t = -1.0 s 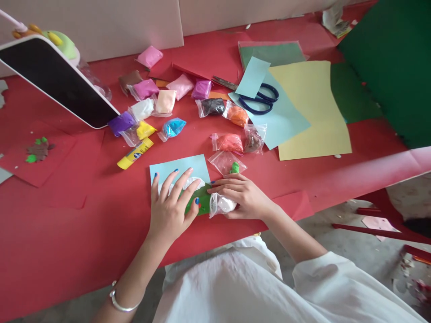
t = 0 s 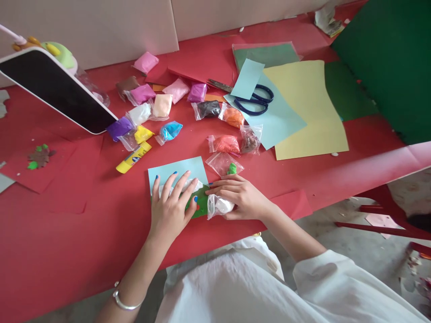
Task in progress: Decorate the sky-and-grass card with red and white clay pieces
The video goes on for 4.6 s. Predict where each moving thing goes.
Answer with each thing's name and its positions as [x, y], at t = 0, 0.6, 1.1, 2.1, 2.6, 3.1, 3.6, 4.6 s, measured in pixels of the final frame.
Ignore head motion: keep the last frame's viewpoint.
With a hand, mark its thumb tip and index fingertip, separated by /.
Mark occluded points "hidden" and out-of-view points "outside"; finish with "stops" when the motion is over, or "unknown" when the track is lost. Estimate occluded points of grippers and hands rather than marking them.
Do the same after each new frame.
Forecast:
open plastic bag of white clay: [220, 206] [231, 206] [212, 211] [212, 208] [213, 207] [212, 207] [212, 208] [238, 180]
yellow glue stick: [133, 157] [133, 157] [133, 157] [133, 157] [133, 157] [133, 157] [133, 157] [192, 185]
left hand: [191, 196]/[200, 180] [153, 194]/[161, 176] [178, 209]/[191, 194] [192, 209]/[195, 187] [188, 207]/[192, 184] [186, 203]/[190, 181] [195, 200]/[196, 179] [183, 191]/[189, 180]
right hand: [219, 210]/[207, 197] [224, 210]/[219, 199] [214, 212]/[200, 202] [213, 212]/[200, 201] [213, 211]/[200, 200] [213, 212]/[200, 201] [213, 212]/[201, 201] [197, 172]/[185, 160]

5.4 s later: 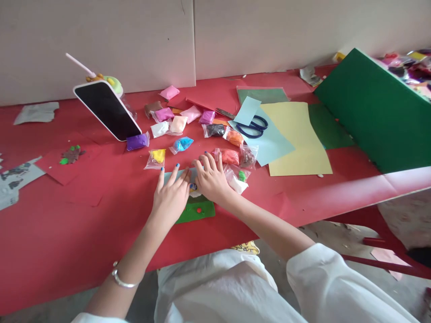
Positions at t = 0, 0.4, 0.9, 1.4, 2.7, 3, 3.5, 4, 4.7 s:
yellow glue stick: [193, 188] [189, 190] [185, 184] [166, 194] [167, 195] [168, 186] [193, 195] [190, 188] [191, 188]
left hand: [188, 186]/[194, 175] [180, 191]/[183, 190] [182, 186]/[184, 180] [157, 200]/[159, 192] [158, 203]/[162, 187] [160, 197]/[164, 184] [184, 202]/[192, 190] [183, 193]/[189, 178] [185, 188]/[190, 177]
right hand: [198, 174]/[195, 165] [199, 177]/[195, 165] [194, 162]/[191, 153] [170, 171]/[164, 165] [168, 178]/[159, 166] [180, 168]/[169, 155] [200, 182]/[190, 170] [195, 173]/[189, 160] [196, 170]/[190, 158]

